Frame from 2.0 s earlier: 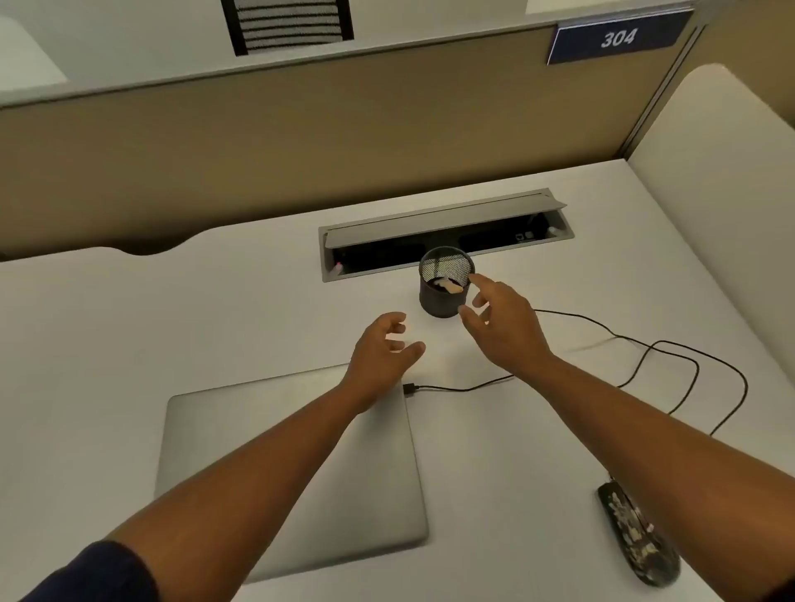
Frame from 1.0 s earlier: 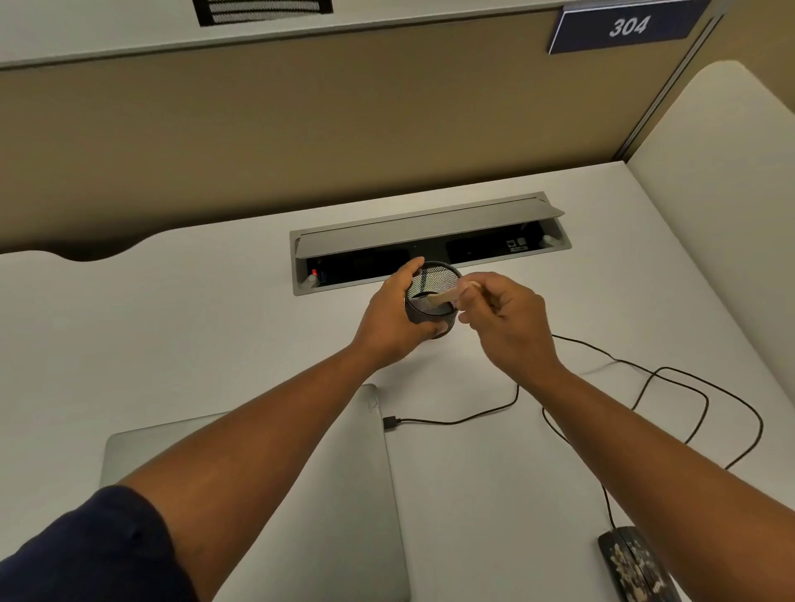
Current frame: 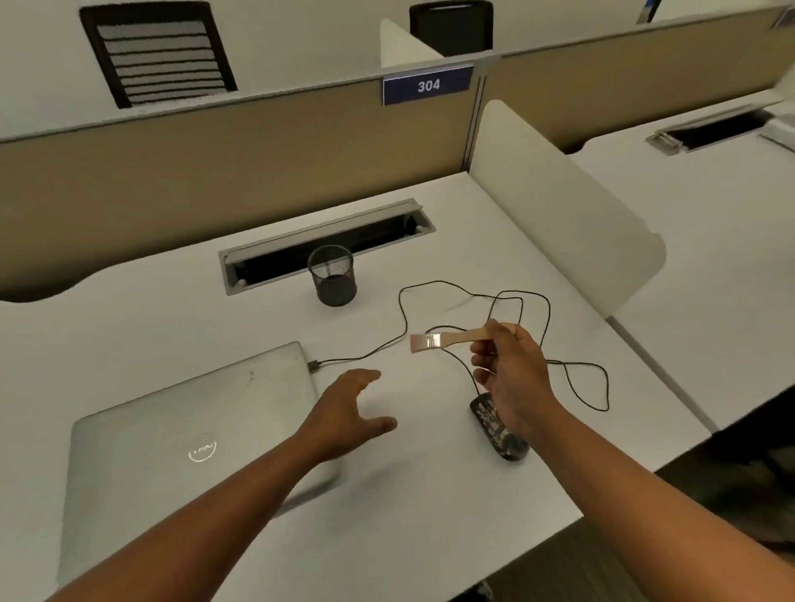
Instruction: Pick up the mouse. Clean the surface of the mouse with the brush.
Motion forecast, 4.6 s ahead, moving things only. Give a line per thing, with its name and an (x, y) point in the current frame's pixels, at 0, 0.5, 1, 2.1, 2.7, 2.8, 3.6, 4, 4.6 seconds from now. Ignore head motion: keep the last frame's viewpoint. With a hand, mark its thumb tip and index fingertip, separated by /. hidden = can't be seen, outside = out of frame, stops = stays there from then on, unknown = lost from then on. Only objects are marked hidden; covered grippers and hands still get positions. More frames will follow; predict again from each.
small wooden-handled brush: (456, 336) (559, 402) (584, 414) (688, 566) outside outside outside outside outside
black wired mouse: (498, 427) (498, 427) (495, 422) (572, 553) outside outside outside outside outside
left hand: (396, 421)/(378, 369) (514, 475)/(465, 374) (531, 461)/(472, 372) outside/(595, 470) outside/(693, 534) outside/(694, 531) outside/(722, 555) outside/(747, 585) outside
right hand: (490, 324)/(485, 334) (599, 397)/(584, 403) (621, 409)/(607, 412) outside/(711, 578) outside outside outside outside outside

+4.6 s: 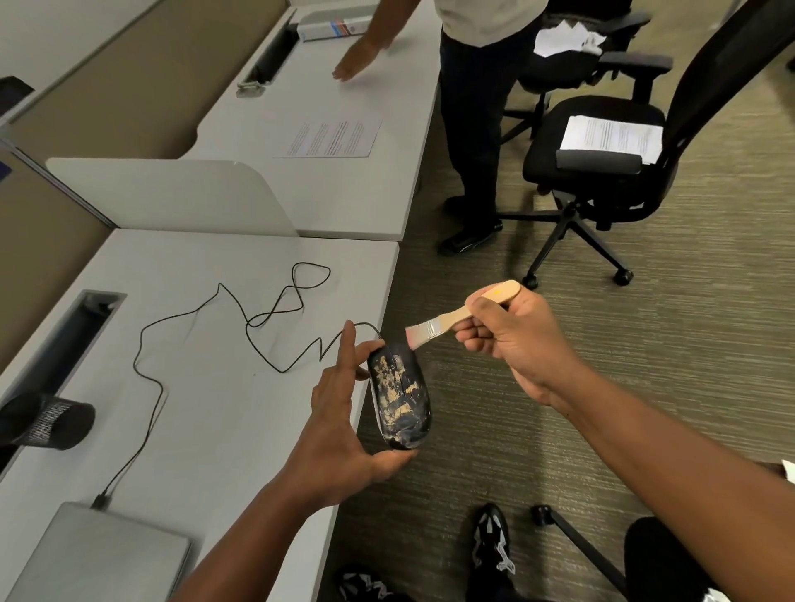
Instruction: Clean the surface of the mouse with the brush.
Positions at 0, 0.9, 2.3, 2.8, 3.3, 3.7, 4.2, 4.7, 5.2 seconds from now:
small wooden-handled brush: (460, 315) (449, 326) (433, 354) (442, 341) (461, 336) (460, 336) (458, 347) (474, 351) (468, 368)
black wired mouse: (400, 396) (405, 400) (400, 393) (399, 396) (393, 385) (392, 380) (390, 373) stops
left hand: (416, 455)/(350, 328) (419, 456)/(350, 329) (413, 444)/(334, 321) (417, 445)/(340, 321) (421, 438)/(334, 318) (419, 432)/(332, 316) (417, 426)/(329, 314) (416, 425)/(327, 317) (420, 425)/(345, 324)
right hand: (471, 299)/(465, 304) (458, 317)/(450, 314) (443, 370)/(433, 359) (451, 353)/(444, 340) (472, 338)/(466, 328) (473, 338)/(464, 329) (479, 331)/(458, 336) (497, 336)/(480, 341) (493, 351)/(478, 354)

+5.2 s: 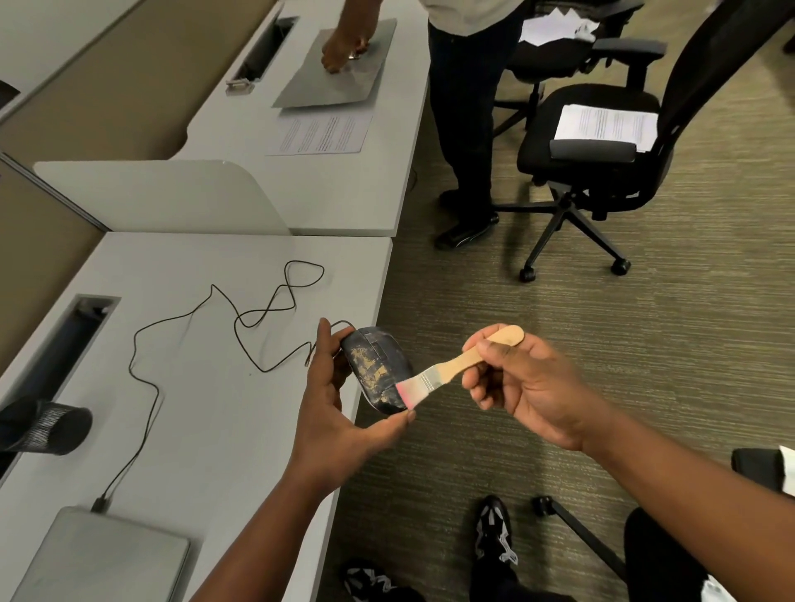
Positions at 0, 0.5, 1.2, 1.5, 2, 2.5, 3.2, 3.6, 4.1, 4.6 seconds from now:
small wooden-handled brush: (458, 364) (443, 364) (478, 341) (478, 323) (475, 351) (477, 357) (478, 346) (469, 357) (464, 352) (457, 333)
left hand: (412, 422)/(335, 322) (419, 423)/(350, 327) (414, 421)/(352, 328) (413, 418)/(352, 327) (411, 415)/(352, 325) (413, 423)/(354, 328) (413, 420)/(353, 329) (410, 413)/(351, 324) stops
right hand: (484, 345)/(468, 349) (468, 349)/(450, 350) (491, 331)/(478, 334) (486, 319)/(478, 322) (485, 349)/(474, 347) (493, 355)/(479, 347) (498, 341)/(477, 335) (488, 355)/(469, 349) (486, 356)/(466, 350) (469, 325)/(457, 326)

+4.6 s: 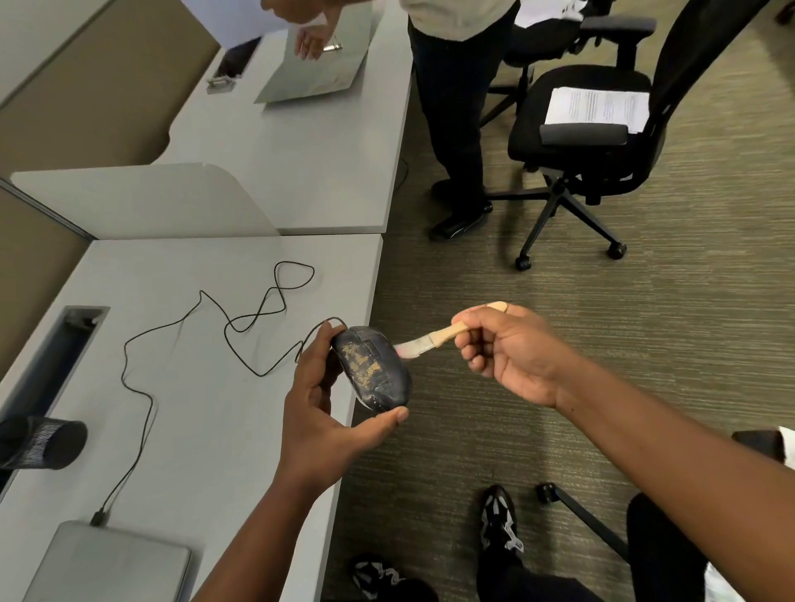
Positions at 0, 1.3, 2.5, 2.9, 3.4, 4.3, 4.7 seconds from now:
small wooden-handled brush: (448, 331) (416, 353) (439, 344) (431, 371) (422, 374) (441, 354) (460, 342)
black wired mouse: (373, 369) (375, 374) (381, 376) (373, 380) (372, 384) (374, 385) (373, 391)
left hand: (406, 415)/(344, 326) (407, 419)/(346, 331) (412, 420)/(353, 335) (408, 425)/(346, 339) (410, 433)/(339, 335) (417, 438)/(329, 329) (415, 447)/(328, 336)
right hand: (460, 323)/(448, 324) (430, 342)/(416, 339) (439, 335)/(431, 338) (433, 360)/(428, 369) (426, 356)/(416, 362) (455, 336)/(445, 342) (468, 324)/(460, 328)

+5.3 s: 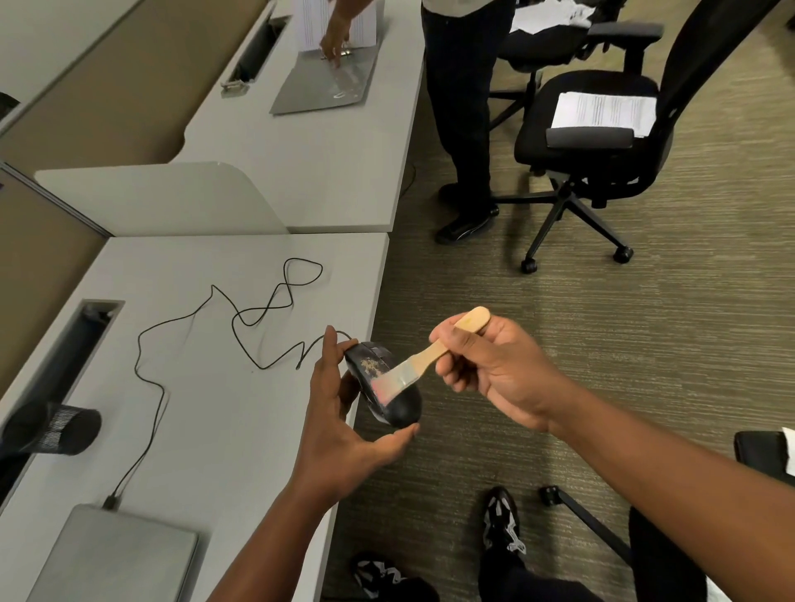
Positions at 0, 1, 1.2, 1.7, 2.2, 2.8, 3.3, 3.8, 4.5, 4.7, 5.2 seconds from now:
small wooden-handled brush: (429, 355) (447, 333) (418, 353) (433, 337) (450, 332) (447, 332) (436, 327) (446, 322) (421, 357) (419, 360) (425, 354)
left hand: (418, 440)/(345, 331) (417, 440)/(329, 328) (417, 437)/(332, 324) (419, 433)/(336, 319) (416, 440)/(336, 324) (413, 437)/(325, 321) (417, 438)/(311, 322) (414, 445)/(312, 327) (408, 433)/(309, 321) (404, 429)/(305, 321) (407, 425)/(310, 317)
right hand: (444, 334)/(434, 342) (461, 318)/(449, 322) (441, 336)/(426, 339) (444, 333)/(437, 334) (450, 332)/(441, 330) (451, 329)/(443, 324) (444, 332)/(438, 325) (454, 318)/(442, 318) (420, 363)/(399, 353) (418, 365)/(399, 357) (436, 344)/(414, 340)

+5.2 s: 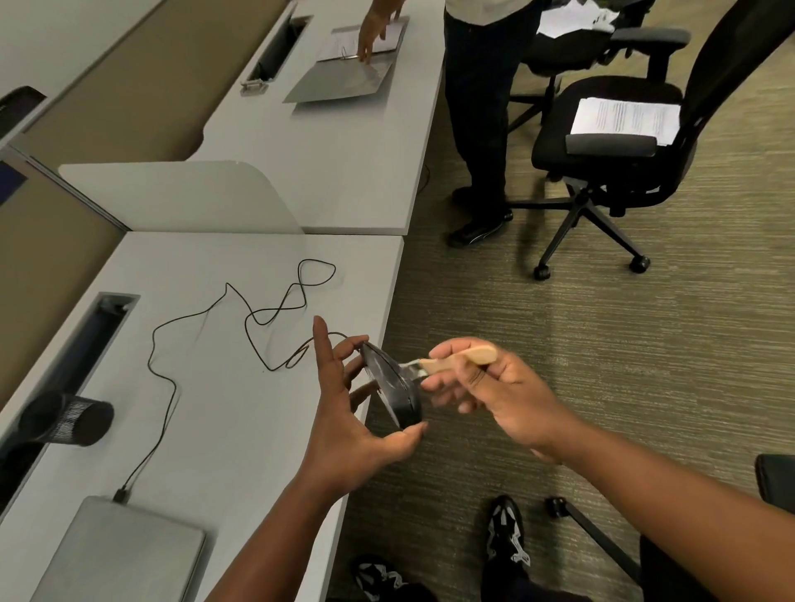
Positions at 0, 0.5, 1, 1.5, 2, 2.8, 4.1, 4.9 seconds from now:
small wooden-handled brush: (442, 364) (436, 346) (467, 390) (442, 363) (450, 337) (473, 345) (458, 361) (464, 348)
left hand: (421, 435)/(327, 322) (424, 438)/(351, 311) (422, 439)/(347, 316) (423, 439)/(349, 315) (423, 447)/(359, 320) (428, 439)/(362, 313) (438, 427)/(362, 304) (436, 432)/(374, 309)
right hand: (454, 355)/(432, 349) (442, 353)/(413, 339) (476, 389)/(453, 397) (450, 370)/(441, 369) (455, 345)/(445, 341) (473, 351)/(467, 350) (461, 369)/(452, 363) (470, 348)/(458, 345)

